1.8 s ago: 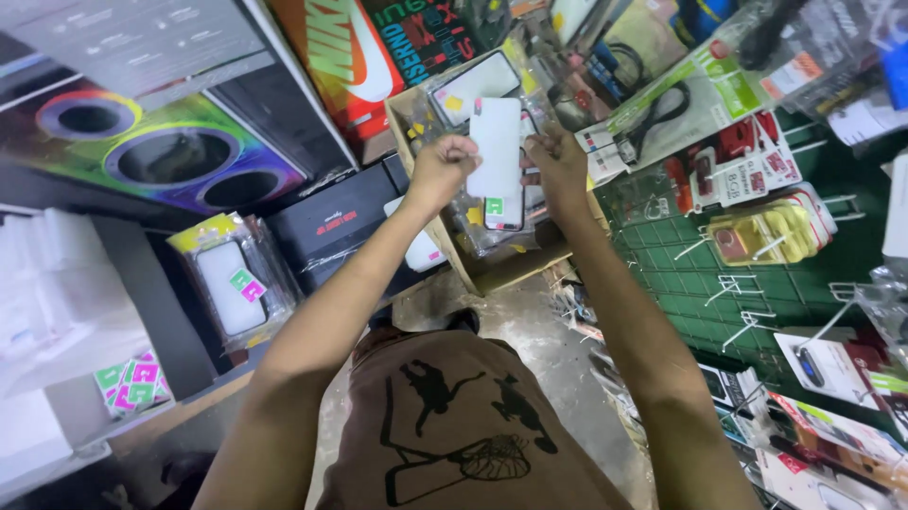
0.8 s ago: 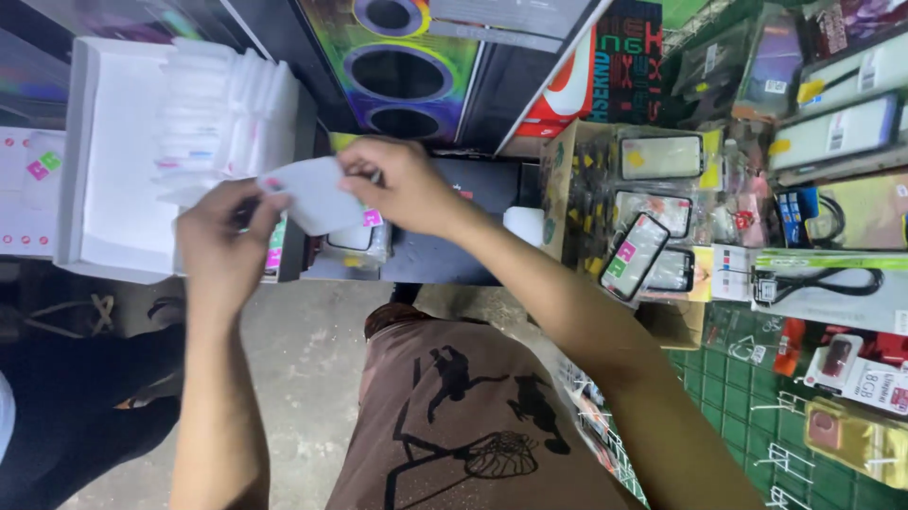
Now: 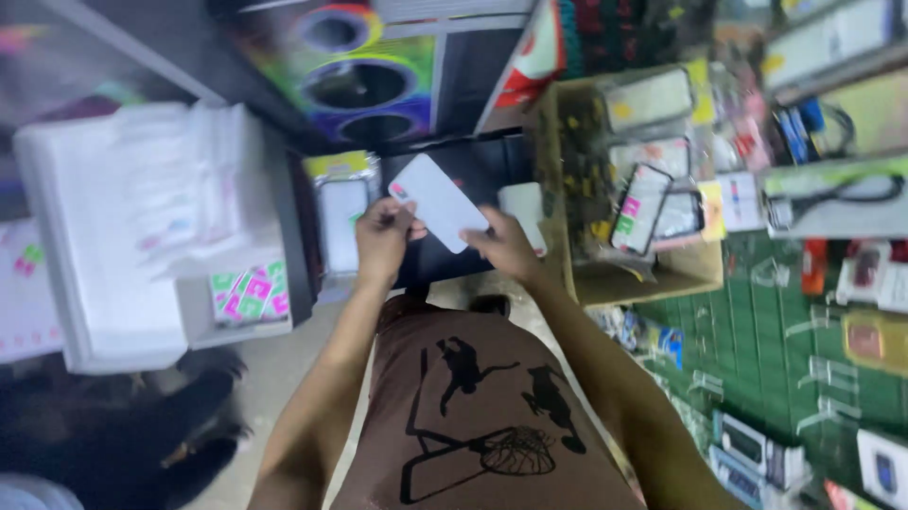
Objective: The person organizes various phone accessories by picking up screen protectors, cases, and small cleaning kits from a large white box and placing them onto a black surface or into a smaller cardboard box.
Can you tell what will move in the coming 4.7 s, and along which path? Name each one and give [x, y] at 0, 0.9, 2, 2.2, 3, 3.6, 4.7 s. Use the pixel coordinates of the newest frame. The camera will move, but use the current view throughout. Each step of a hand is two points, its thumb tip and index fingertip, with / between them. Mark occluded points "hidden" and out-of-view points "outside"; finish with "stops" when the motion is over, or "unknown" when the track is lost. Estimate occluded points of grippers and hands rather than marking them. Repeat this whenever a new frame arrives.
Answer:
white screen protector with red tab: [438, 203] [530, 225] [530, 216] [530, 224] [522, 223] [518, 225] [528, 222]
left hand: [412, 205]/[413, 208] [520, 214]/[510, 208] [529, 205]/[498, 169] [535, 206]/[515, 171] [536, 200]/[488, 184] [528, 200]/[484, 186] [526, 193]/[495, 195]
right hand: [461, 232]/[462, 219] [538, 259]/[534, 268] [534, 266]/[537, 260] [535, 257]/[537, 256] [540, 240]/[529, 243] [536, 258]/[536, 253] [549, 267]/[550, 257]

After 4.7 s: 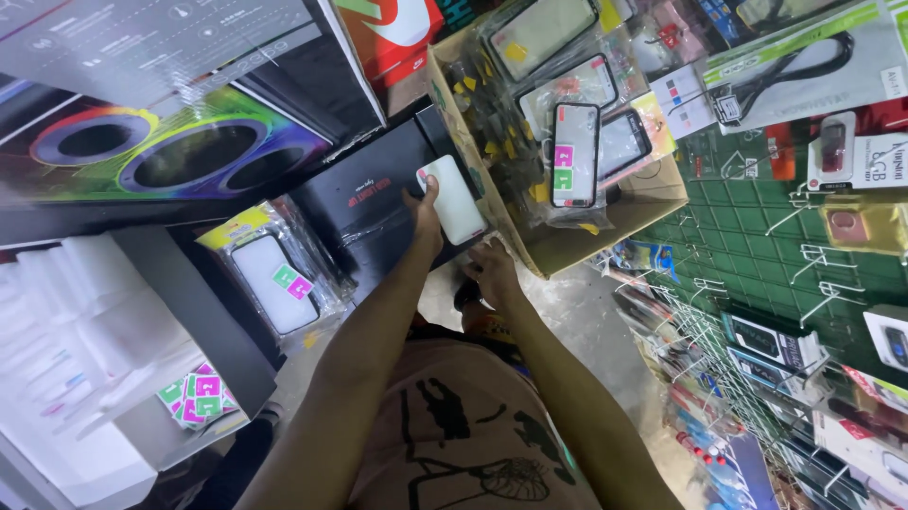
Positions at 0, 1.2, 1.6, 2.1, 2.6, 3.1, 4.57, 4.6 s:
white screen protector with red tab: [451, 198] [438, 165] stops
pink and green wipe packet: [563, 167] [563, 167] [589, 127] [579, 101] [565, 67] [210, 283] hidden hidden
left hand: [432, 175]/[407, 181] [495, 212]/[500, 201] [564, 126]/[572, 103] [572, 123]/[575, 71] [531, 58]/[538, 47] [224, 272]/[221, 264] [125, 435]/[106, 426] [138, 424]/[121, 413]
right hand: [481, 247]/[484, 230] [518, 212]/[512, 199] [574, 141]/[591, 120] [566, 117]/[589, 92] [579, 66]/[579, 68] [268, 230]/[268, 225] [152, 362]/[140, 355] [164, 345]/[153, 338]

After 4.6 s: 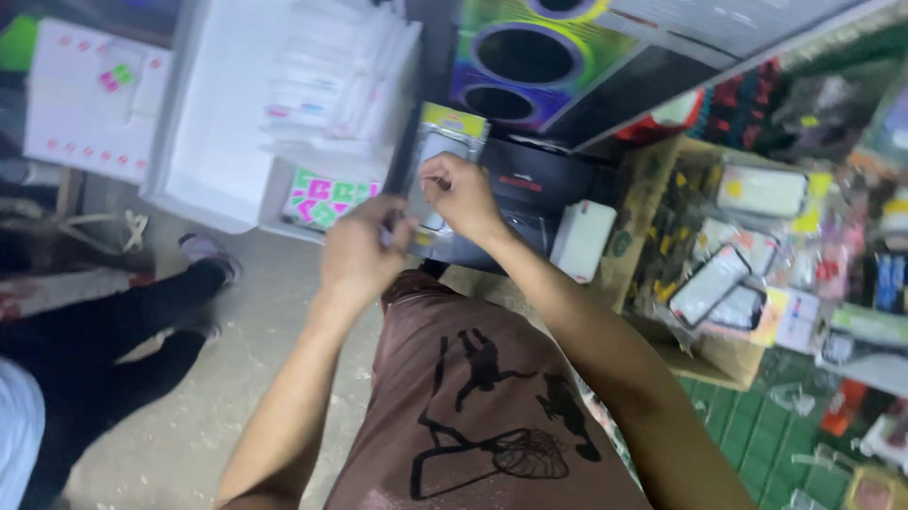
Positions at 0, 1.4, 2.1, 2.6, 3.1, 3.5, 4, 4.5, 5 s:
bagged phone case with yellow header: [443, 156] [443, 156] [443, 156] [450, 174] [454, 176] [458, 181] [453, 182] [448, 172] [448, 172]
left hand: [408, 218]/[400, 200] [431, 209]/[424, 197] [433, 235]/[423, 208] [460, 227]/[435, 183] [465, 226]/[449, 190] [468, 221]/[448, 182] [468, 229]/[444, 187] [608, 253]/[619, 238] [727, 313]/[736, 289]
right hand: [421, 181]/[421, 170] [457, 204]/[459, 201] [451, 201]/[453, 195] [466, 208]/[481, 198] [468, 207]/[480, 196] [478, 207]/[484, 197] [471, 211]/[493, 196] [619, 259]/[622, 251] [758, 343]/[767, 344]

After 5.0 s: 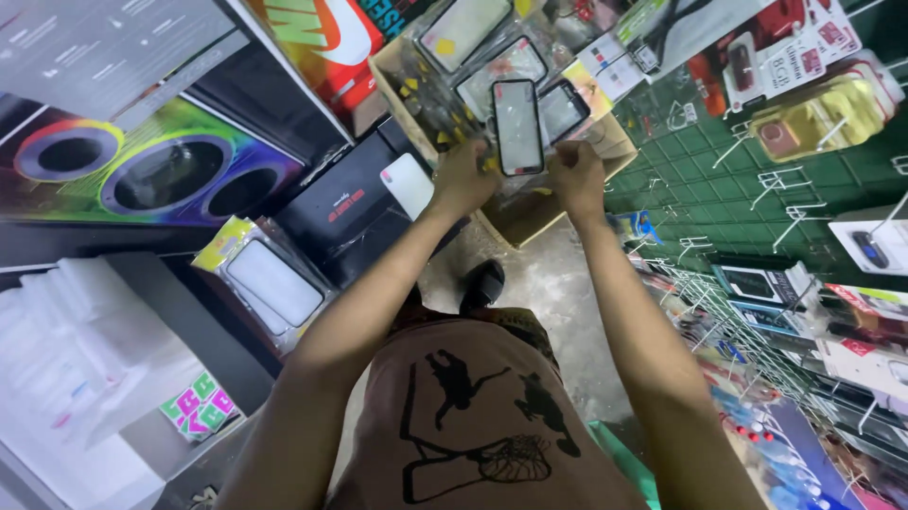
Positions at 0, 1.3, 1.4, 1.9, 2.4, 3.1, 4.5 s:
bagged phone case with black-rimmed protector: [518, 127] [549, 102] [552, 104] [566, 106] [540, 56] [526, 57] [495, 67]
left hand: [494, 169]/[482, 144] [537, 97]/[555, 92] [545, 93]/[556, 80] [569, 119]/[570, 100] [517, 71]/[514, 70] [486, 78]/[489, 76] [295, 230]/[282, 227]
right hand: [550, 155]/[561, 146] [596, 126]/[599, 93] [595, 128]/[598, 96] [595, 122]/[599, 111] [555, 80]/[568, 73] [531, 77]/[537, 80] [387, 139]/[384, 132]

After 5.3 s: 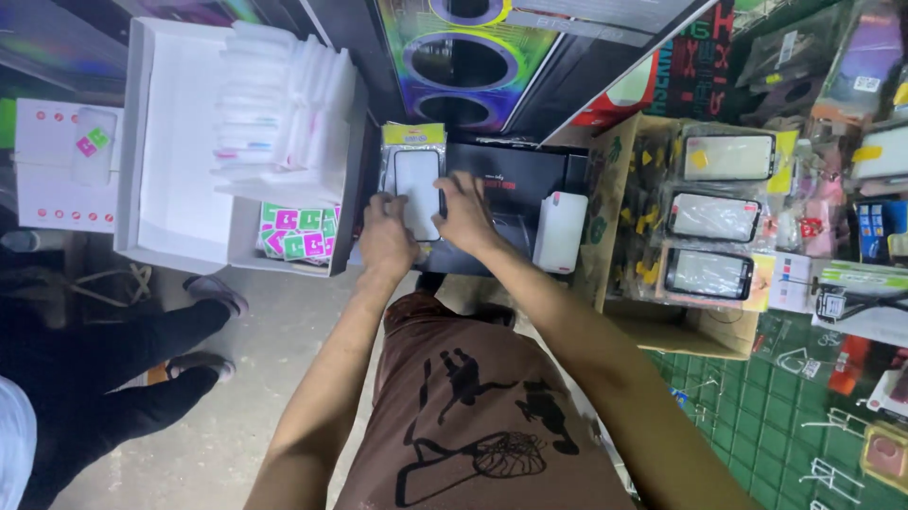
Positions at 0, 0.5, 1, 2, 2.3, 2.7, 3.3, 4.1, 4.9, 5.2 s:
plain translucent white protector sheet: [417, 188] [422, 188] [420, 186] [424, 191] [421, 189] [423, 190] [425, 182] [423, 184] [425, 192] [436, 158]
left hand: [405, 236]/[403, 198] [418, 255]/[413, 189] [426, 259]/[416, 193] [425, 247]/[410, 189] [425, 245]/[410, 189] [424, 255]/[413, 192] [418, 253]/[414, 193] [421, 254]/[414, 195] [428, 229]/[390, 186] [433, 224]/[414, 188]
right hand: [435, 217]/[437, 182] [440, 238]/[426, 188] [429, 225]/[427, 171] [440, 225]/[428, 181] [443, 237]/[426, 185] [445, 240]/[421, 188] [442, 250]/[423, 191] [442, 233]/[424, 197] [436, 177]/[440, 165] [464, 171]/[470, 167]

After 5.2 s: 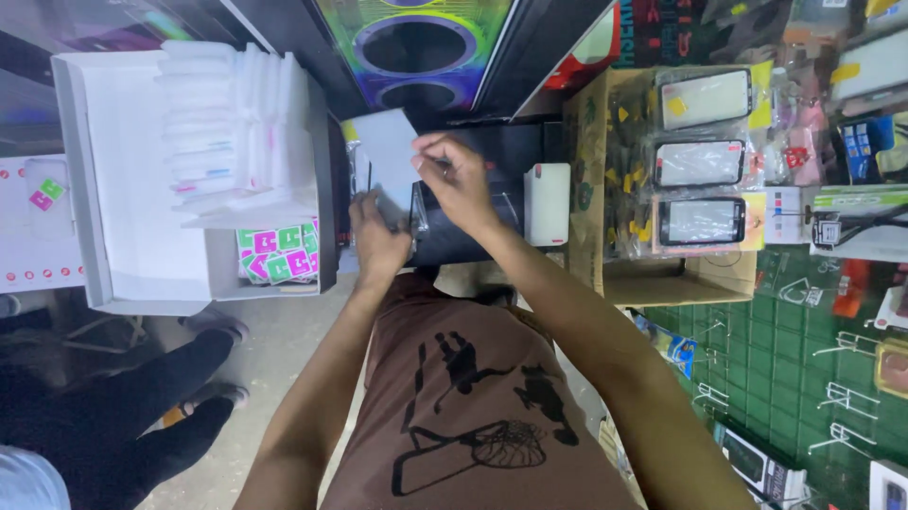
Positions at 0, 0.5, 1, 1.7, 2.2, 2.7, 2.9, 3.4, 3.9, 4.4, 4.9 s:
plain translucent white protector sheet: [387, 153] [426, 165] [452, 168] [521, 217] [522, 214] [534, 199] [525, 195] [525, 195] hidden hidden hidden
bagged phone case with yellow header: [383, 191] [385, 175] [399, 176] [399, 176] [399, 176] [399, 176] [399, 176] [393, 153] [500, 154] [570, 181] [598, 190]
left hand: [400, 220]/[372, 188] [405, 225]/[388, 195] [430, 196]/[412, 166] [504, 199]/[497, 193] [507, 194]/[502, 187] [518, 192]/[517, 178] [505, 200]/[502, 181] [416, 193]/[396, 162] [447, 143]/[457, 144] [541, 161]/[562, 158] [578, 180]/[592, 174]
right hand: [415, 162]/[420, 157] [443, 183]/[439, 171] [472, 183]/[463, 175] [523, 244]/[525, 253] [525, 242]/[524, 251] [508, 240]/[502, 240] [484, 210]/[476, 209] [410, 194]/[430, 171] [519, 177]/[514, 168] [591, 203]/[616, 169] [602, 204]/[635, 190]

